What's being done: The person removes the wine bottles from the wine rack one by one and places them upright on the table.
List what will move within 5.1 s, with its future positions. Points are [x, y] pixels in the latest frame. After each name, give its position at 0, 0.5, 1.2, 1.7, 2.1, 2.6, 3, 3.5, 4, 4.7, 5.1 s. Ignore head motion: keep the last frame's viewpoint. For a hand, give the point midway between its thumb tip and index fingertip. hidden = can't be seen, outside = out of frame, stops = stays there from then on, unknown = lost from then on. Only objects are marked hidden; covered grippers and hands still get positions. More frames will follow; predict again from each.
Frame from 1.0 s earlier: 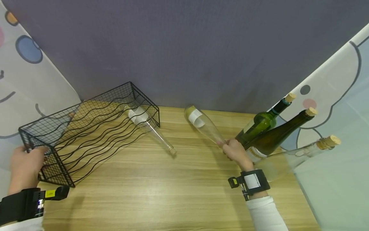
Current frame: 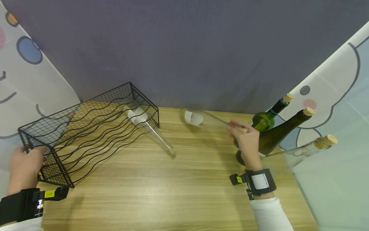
clear wine bottle with white label: [206, 120] [208, 119] [208, 121] [202, 130] [204, 128] [201, 130] [203, 134] [201, 139] [197, 148] [192, 152] [193, 152]
right hand: [230, 124] [246, 110] [223, 121] [201, 143] [203, 137] [203, 130] [203, 128] [201, 128] [199, 127] [189, 135] [189, 140]

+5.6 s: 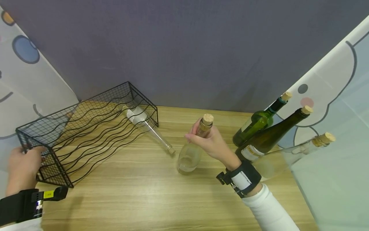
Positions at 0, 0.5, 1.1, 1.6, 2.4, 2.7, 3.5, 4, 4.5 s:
clear wine bottle with white label: [192, 150] [196, 146] [204, 139] [214, 134] [229, 129] [236, 128] [242, 129] stops
right hand: [189, 138] [192, 135] [204, 124] [216, 118] [236, 109] [244, 107] [255, 104] [258, 104] [259, 104]

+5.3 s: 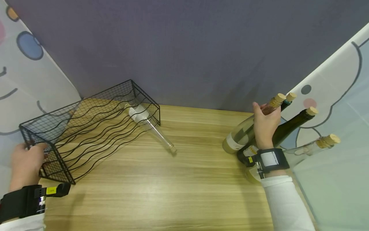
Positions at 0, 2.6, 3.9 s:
right hand: [263, 102] [158, 132] [160, 140]

